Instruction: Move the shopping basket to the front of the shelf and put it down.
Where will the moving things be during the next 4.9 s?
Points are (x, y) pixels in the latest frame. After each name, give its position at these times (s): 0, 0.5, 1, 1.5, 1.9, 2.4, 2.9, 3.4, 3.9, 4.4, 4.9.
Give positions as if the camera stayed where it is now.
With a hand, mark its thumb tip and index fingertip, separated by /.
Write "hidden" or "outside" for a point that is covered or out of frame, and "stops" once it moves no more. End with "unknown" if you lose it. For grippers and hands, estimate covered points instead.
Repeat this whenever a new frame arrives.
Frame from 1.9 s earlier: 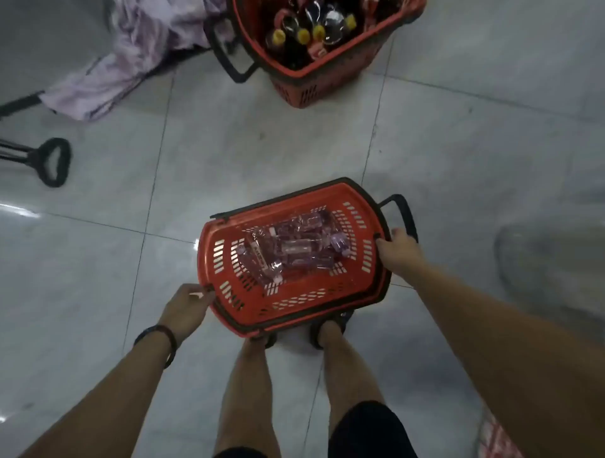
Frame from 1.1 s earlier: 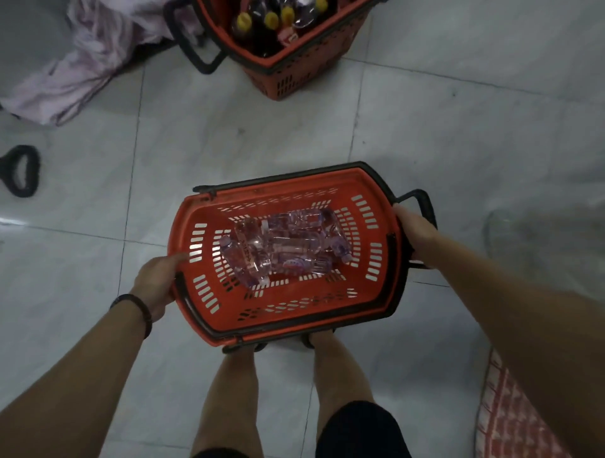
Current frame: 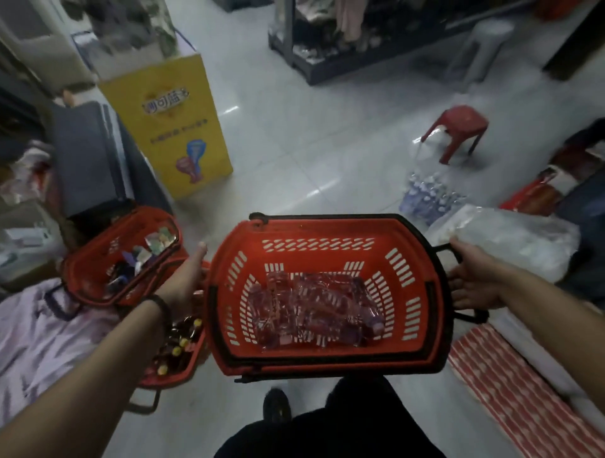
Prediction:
red shopping basket: (326, 297) (357, 204) (362, 122) (389, 71) (419, 44) (457, 28) (502, 42) (547, 34) (563, 70) (560, 106) (527, 144)
left hand: (205, 241)/(223, 280) (273, 138)/(280, 172) (303, 66)/(302, 87) (347, 18)/(344, 37) outside/(384, 12) outside outside/(504, 1) (577, 2)/(560, 16) outside/(593, 45) outside/(587, 91) (567, 130)/(559, 131)
right hand: (444, 239)/(431, 291) (450, 170)/(438, 201) (433, 104)/(428, 127) (456, 60)/(445, 73) (482, 36)/(469, 51) (511, 33)/(496, 42) (547, 59)/(528, 80) (581, 41)/(566, 46) (578, 88)/(561, 97) (568, 115)/(554, 117) (519, 154)/(504, 160)

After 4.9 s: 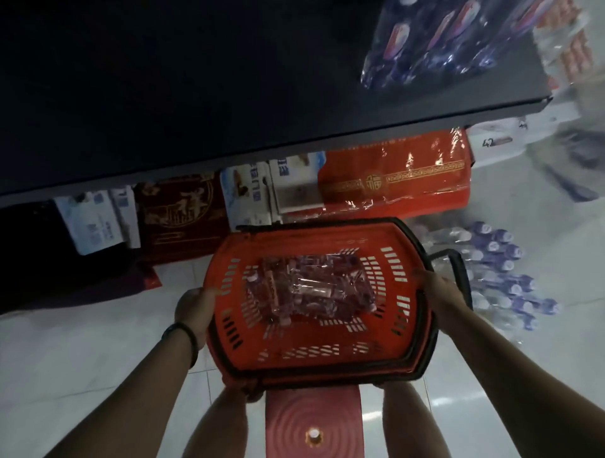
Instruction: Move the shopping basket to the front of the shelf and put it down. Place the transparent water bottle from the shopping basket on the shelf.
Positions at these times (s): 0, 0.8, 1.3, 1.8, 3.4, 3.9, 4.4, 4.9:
clear bottle with cream label: hidden hidden hidden hidden (245, 299) (240, 297) (230, 300) (195, 371)
clear bottle with cream label: hidden hidden hidden hidden hidden hidden (277, 320) (252, 354)
left hand: (222, 292)/(226, 303) (291, 297)/(286, 297) unknown
right hand: (412, 278)/(414, 286) (327, 299)/(335, 278) unknown

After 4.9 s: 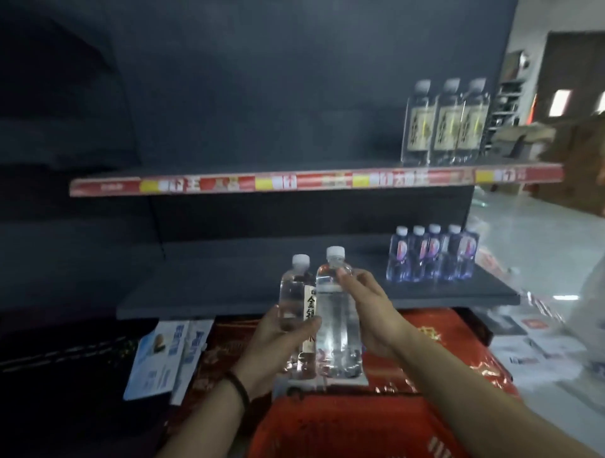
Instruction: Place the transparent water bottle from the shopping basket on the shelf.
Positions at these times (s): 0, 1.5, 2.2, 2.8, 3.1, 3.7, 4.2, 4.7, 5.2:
clear bottle with cream label: (299, 319) (218, 136) stops
clear bottle with cream label: (337, 314) (245, 135) stops
small purple-tinted water bottle: hidden hidden hidden hidden hidden outside outside (331, 406) (261, 291)
small purple-tinted water bottle: hidden hidden hidden hidden hidden outside outside (367, 425) (291, 290)
left hand: (327, 319)/(309, 308) (232, 143)/(212, 128) (298, 312)/(299, 304) outside outside outside outside/(365, 448) (347, 382)/(335, 369) (277, 290)/(257, 272)
right hand: (335, 278)/(336, 280) (234, 137)/(250, 118) (322, 310)/(310, 305) outside outside outside outside (356, 387)/(359, 397) (287, 290)/(290, 278)

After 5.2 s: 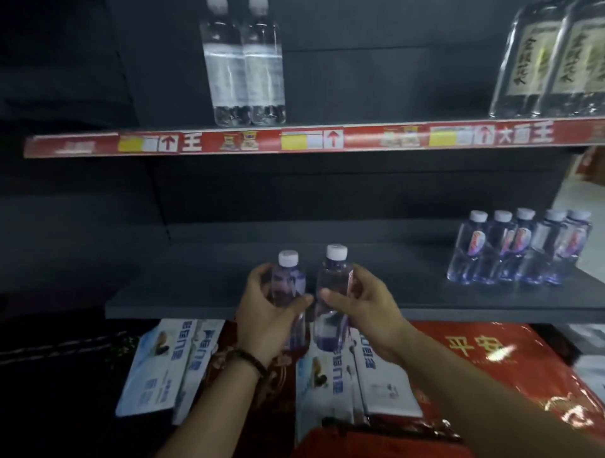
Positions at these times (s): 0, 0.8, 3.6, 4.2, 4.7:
small purple-tinted water bottle: (288, 300) (258, 245) stops
small purple-tinted water bottle: (332, 298) (283, 243) stops
small purple-tinted water bottle: hidden hidden outside (352, 379) (259, 272)
small purple-tinted water bottle: hidden hidden outside (434, 432) (323, 270)
left hand: (311, 298)/(282, 270) (275, 265)/(253, 246) outside (361, 424)/(326, 374) (266, 257)/(250, 234)
right hand: (326, 298)/(329, 280) (280, 253)/(282, 243) outside (424, 455)/(430, 437) (311, 282)/(323, 265)

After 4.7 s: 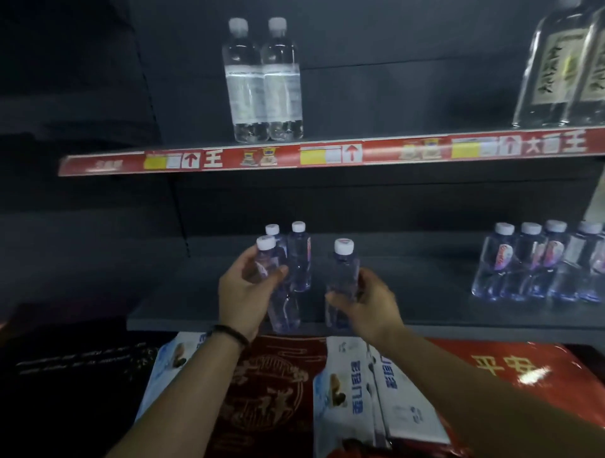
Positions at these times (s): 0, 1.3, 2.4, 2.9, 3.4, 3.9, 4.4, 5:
small purple-tinted water bottle: (277, 285) (273, 272) stops
small purple-tinted water bottle: (342, 284) (297, 270) stops
small purple-tinted water bottle: hidden hidden hidden outside outside outside (354, 312) (334, 270)
small purple-tinted water bottle: hidden hidden hidden outside outside outside (389, 304) (360, 269)
left hand: (285, 271)/(268, 247) (381, 444)/(371, 454) outside outside outside outside/(406, 443) (349, 299)/(349, 288) (346, 284)/(329, 261)
right hand: (330, 296)/(341, 279) outside outside outside outside outside (374, 312)/(384, 295) (351, 279)/(358, 262)

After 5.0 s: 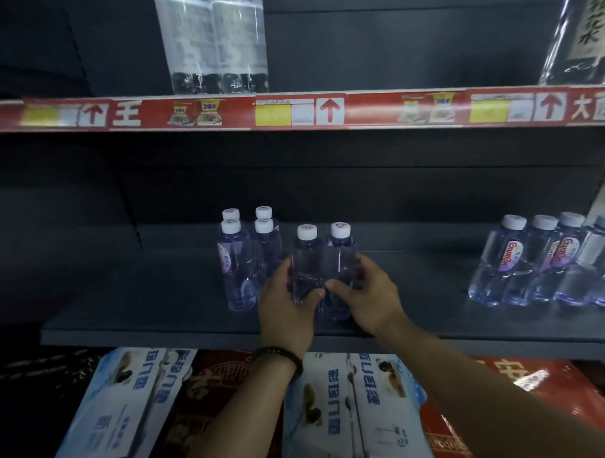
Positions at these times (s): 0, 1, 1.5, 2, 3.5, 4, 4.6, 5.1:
small purple-tinted water bottle: (307, 272) (298, 259) stops
small purple-tinted water bottle: (339, 271) (326, 258) stops
small purple-tinted water bottle: hidden hidden hidden hidden outside (214, 286) (209, 274) (210, 273)
small purple-tinted water bottle: hidden hidden hidden hidden outside (257, 286) (244, 274) (242, 273)
left hand: (322, 289)/(301, 258) (383, 419)/(376, 424) outside outside (349, 440)/(343, 414) (233, 292)/(219, 270) (224, 296)/(208, 264) (224, 305)/(205, 292)
right hand: (328, 282)/(338, 260) (402, 426)/(399, 427) outside outside outside/(359, 397) (247, 301)/(259, 270) (243, 289)/(256, 272) (260, 321)/(267, 312)

